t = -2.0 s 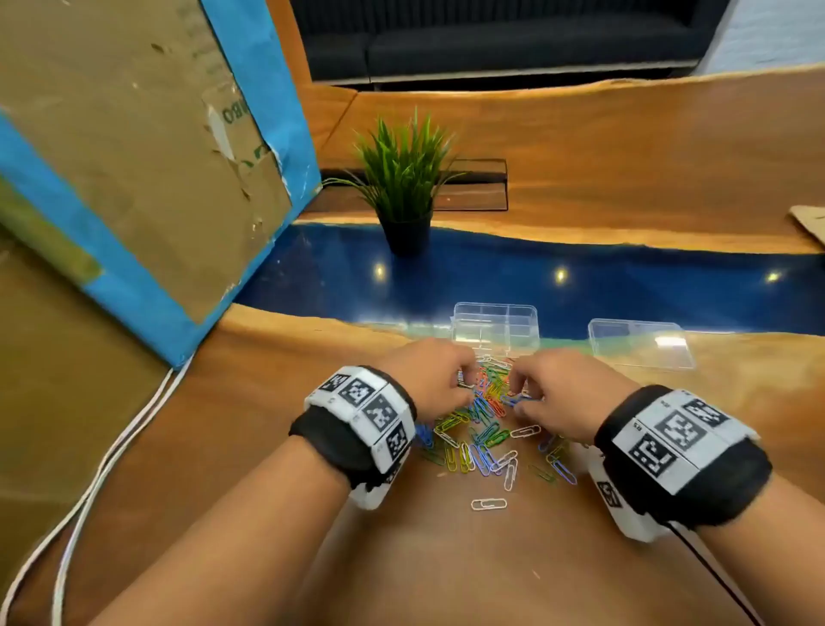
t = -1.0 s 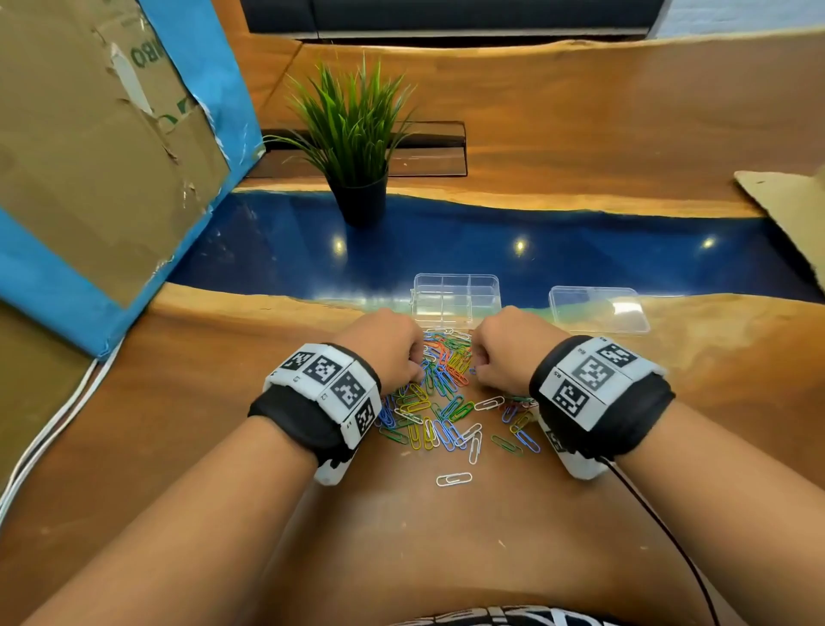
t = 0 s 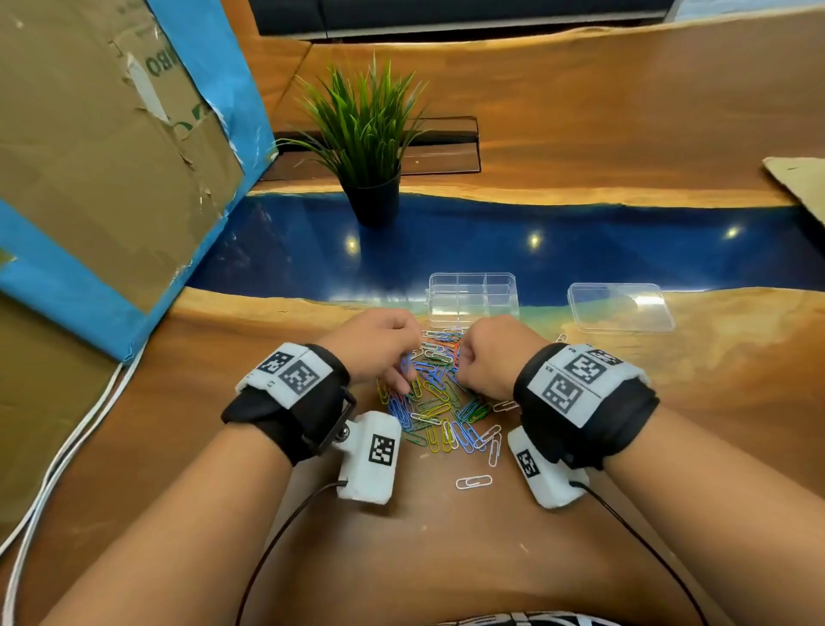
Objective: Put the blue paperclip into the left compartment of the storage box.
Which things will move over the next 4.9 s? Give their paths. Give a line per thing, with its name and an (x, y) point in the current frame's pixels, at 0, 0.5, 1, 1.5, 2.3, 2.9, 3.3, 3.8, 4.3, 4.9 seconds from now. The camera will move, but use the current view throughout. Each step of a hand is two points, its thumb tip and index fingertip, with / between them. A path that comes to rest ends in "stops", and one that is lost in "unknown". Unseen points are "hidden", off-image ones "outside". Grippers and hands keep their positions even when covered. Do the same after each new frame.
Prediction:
bunch of blue paperclips: hidden hidden hidden hidden hidden hidden hidden (497, 380) (493, 348) (441, 303)
left hand: (408, 346)/(417, 352) (398, 408)/(405, 395) (411, 405)/(412, 396) (415, 384)/(421, 380) (422, 354)/(430, 360) (394, 406)/(409, 396) (412, 409)/(421, 403) (415, 411)/(414, 398) (410, 395)/(399, 394) (437, 283)/(434, 294)
right hand: (459, 368)/(466, 369) (459, 381)/(447, 365) (463, 379)/(458, 387) (464, 405)/(461, 400) (459, 398)/(454, 398) (462, 406)/(478, 404) (462, 419)/(473, 413) (478, 360)/(483, 370) (476, 333)/(461, 330) (430, 262)/(449, 284)

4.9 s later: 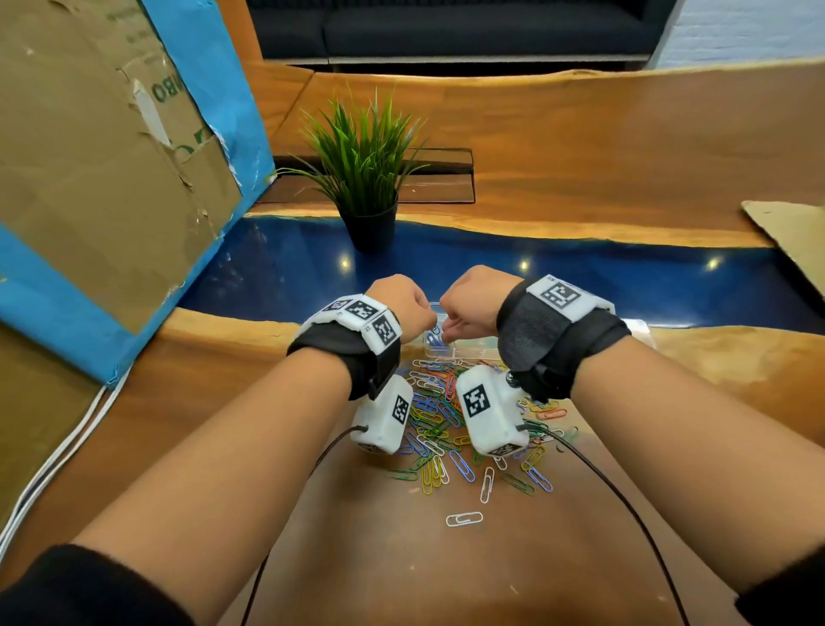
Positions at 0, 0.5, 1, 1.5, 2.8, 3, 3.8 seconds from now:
left hand: (431, 314)/(428, 324) (437, 313)/(457, 315) (425, 319)/(451, 319) (387, 365)/(393, 367) (375, 349)/(374, 363) (395, 378)/(387, 371) (376, 366)/(393, 369)
right hand: (425, 293)/(443, 315) (476, 301)/(466, 299) (486, 337)/(475, 333) (441, 370)/(428, 380) (442, 334)/(436, 341) (407, 361)/(434, 358) (432, 381)/(443, 391)

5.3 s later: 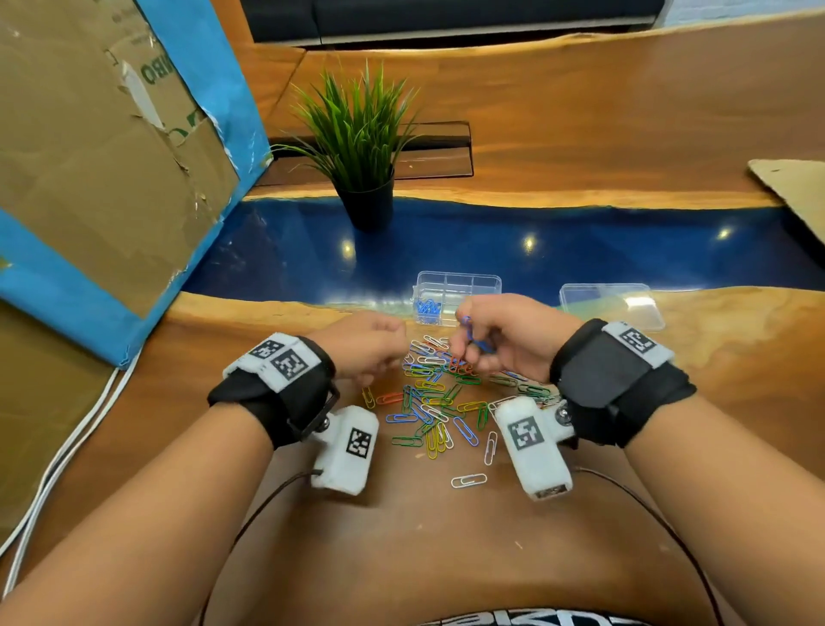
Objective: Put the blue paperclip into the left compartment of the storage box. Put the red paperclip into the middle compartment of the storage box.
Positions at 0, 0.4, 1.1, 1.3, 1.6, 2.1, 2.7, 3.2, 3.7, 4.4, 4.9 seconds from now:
bunch of blue paperclips: (481, 345) (480, 301) (464, 313) stops
bunch of red paperclips: hidden hidden hidden hidden hidden hidden (483, 354) (507, 341) hidden hidden hidden
left hand: (402, 356)/(394, 358) (446, 291)/(451, 300) (456, 259)/(461, 264) (432, 294)/(461, 288) (441, 297)/(464, 292) (462, 355)/(462, 361) (462, 346)/(456, 349) (462, 346)/(455, 355) (422, 336)/(431, 323) (388, 397)/(386, 395) (408, 368)/(404, 366)
right hand: (471, 335)/(463, 325) (466, 283)/(456, 276) (462, 260)/(471, 261) (485, 268)/(476, 276) (504, 293)/(489, 298) (497, 357)/(491, 358) (484, 361)/(485, 359) (510, 336)/(487, 334) (527, 310)/(537, 314) (500, 367)/(494, 370) (512, 349)/(522, 360)

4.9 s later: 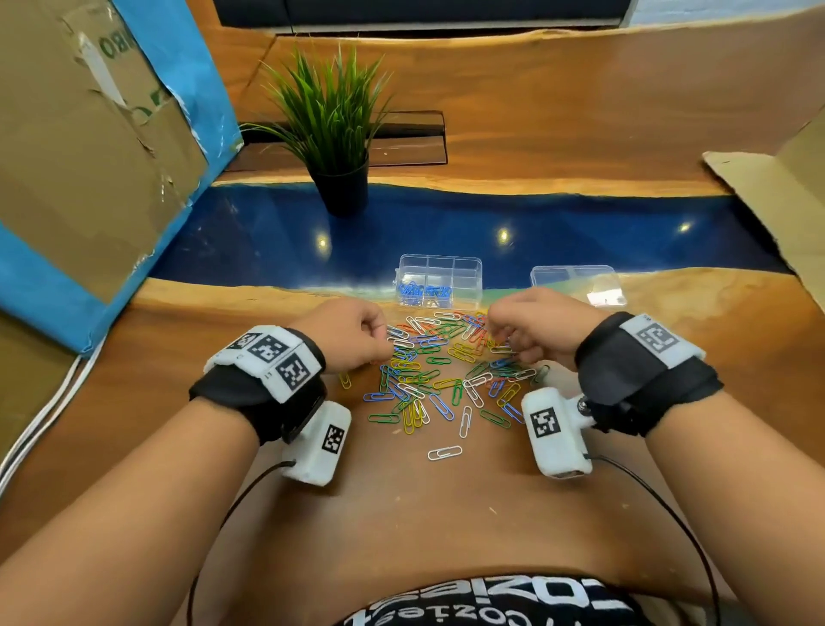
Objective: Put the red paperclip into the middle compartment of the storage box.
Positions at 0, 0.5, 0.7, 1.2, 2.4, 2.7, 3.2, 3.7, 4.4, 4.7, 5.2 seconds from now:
bunch of red paperclips: hidden (475, 319) (472, 318) hidden (467, 294) stops
left hand: (385, 348)/(380, 345) (381, 338)/(378, 344) (400, 321)/(387, 328) (454, 335)/(442, 334) (462, 260)/(485, 252) (456, 293)/(449, 304) (493, 309)/(496, 305) (481, 313)/(483, 321) (443, 295)/(448, 302) (473, 307)/(486, 306) (489, 309)/(479, 313)
right hand: (485, 326)/(495, 335) (480, 317)/(474, 305) (481, 315)/(462, 312) (482, 342)/(467, 337) (483, 239)/(478, 256) (535, 300)/(528, 306) (504, 315)/(502, 315) (506, 320)/(502, 324) (489, 344)/(495, 348) (508, 334)/(509, 336) (540, 314)/(560, 324)

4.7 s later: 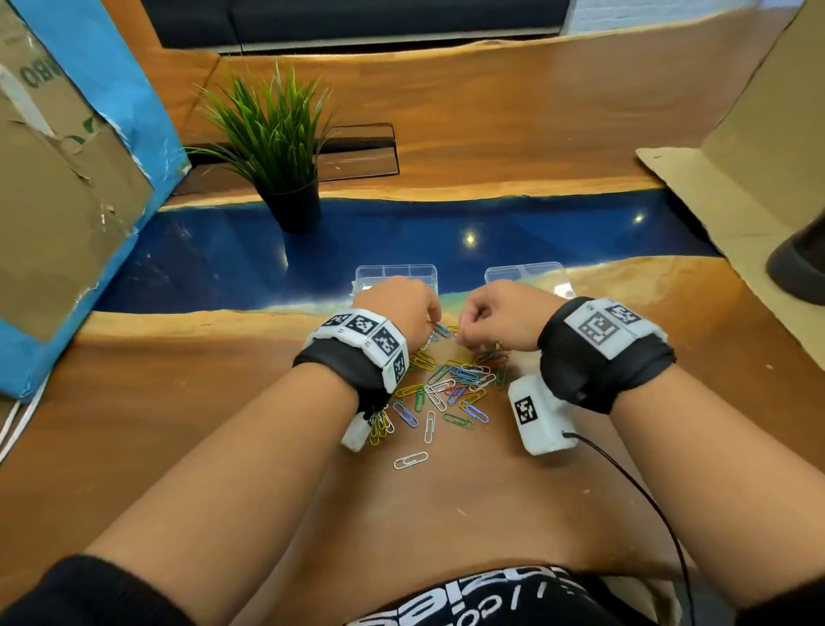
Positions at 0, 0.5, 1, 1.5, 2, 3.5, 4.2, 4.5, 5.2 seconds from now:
bunch of red paperclips: hidden hidden (488, 355) (488, 353) hidden hidden (431, 340) (427, 335) (454, 289)
left hand: (430, 313)/(443, 311) (445, 313)/(437, 318) (422, 291)/(413, 309) (457, 371)/(446, 367) (458, 361)/(460, 369) (407, 364)/(402, 360) (431, 338)/(407, 354) (413, 344)/(410, 353) (395, 294)/(407, 275)
right hand: (464, 337)/(465, 339) (492, 314)/(511, 322) (501, 340)/(497, 351) (485, 355)/(500, 353) (492, 327)/(492, 340) (431, 351)/(430, 352) (432, 334)/(432, 340) (432, 328)/(432, 333) (437, 264)/(426, 266)

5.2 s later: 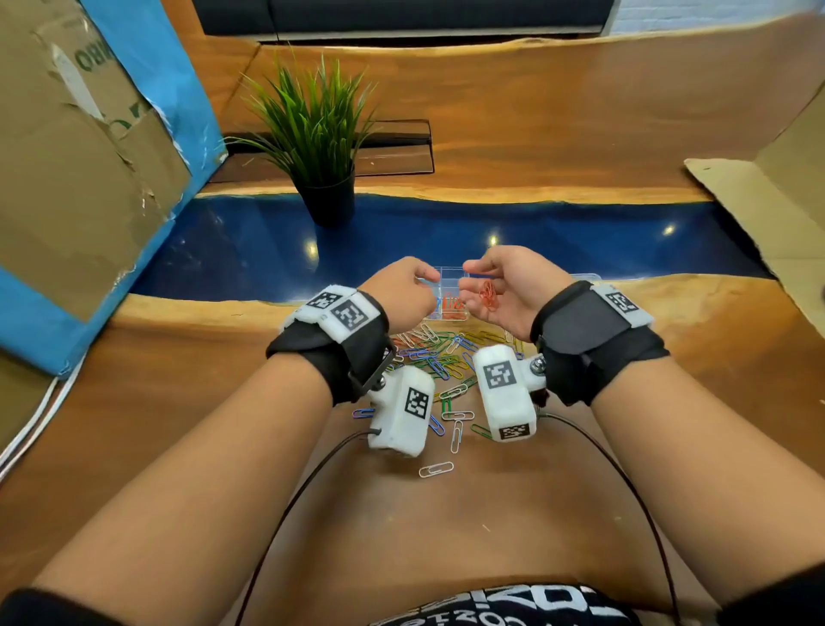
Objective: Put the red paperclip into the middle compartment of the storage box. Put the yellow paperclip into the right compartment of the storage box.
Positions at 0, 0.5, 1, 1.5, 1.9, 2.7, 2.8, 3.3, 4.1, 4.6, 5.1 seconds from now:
bunch of red paperclips: (487, 296) (461, 296) (455, 304) stops
bunch of yellow paperclips: hidden hidden hidden hidden hidden hidden hidden hidden (493, 348) (495, 351) (504, 361)
left hand: (428, 298)/(441, 278) (462, 270)/(470, 283) (434, 270)/(446, 255) (408, 316)/(414, 326) (403, 337)/(406, 343) (442, 352)/(449, 352) (454, 354)/(458, 353) (459, 367)/(450, 361) (416, 322)/(416, 315) (429, 364)/(439, 355) (441, 360)/(439, 357)
right hand: (474, 270)/(462, 270) (472, 241)/(464, 265) (463, 250)/(453, 270) (456, 298)/(458, 320) (480, 327)/(474, 329) (480, 342)/(482, 345) (487, 344)/(488, 346) (503, 339)/(490, 331) (498, 339)/(499, 335) (503, 353)/(501, 357) (488, 348)/(487, 337)

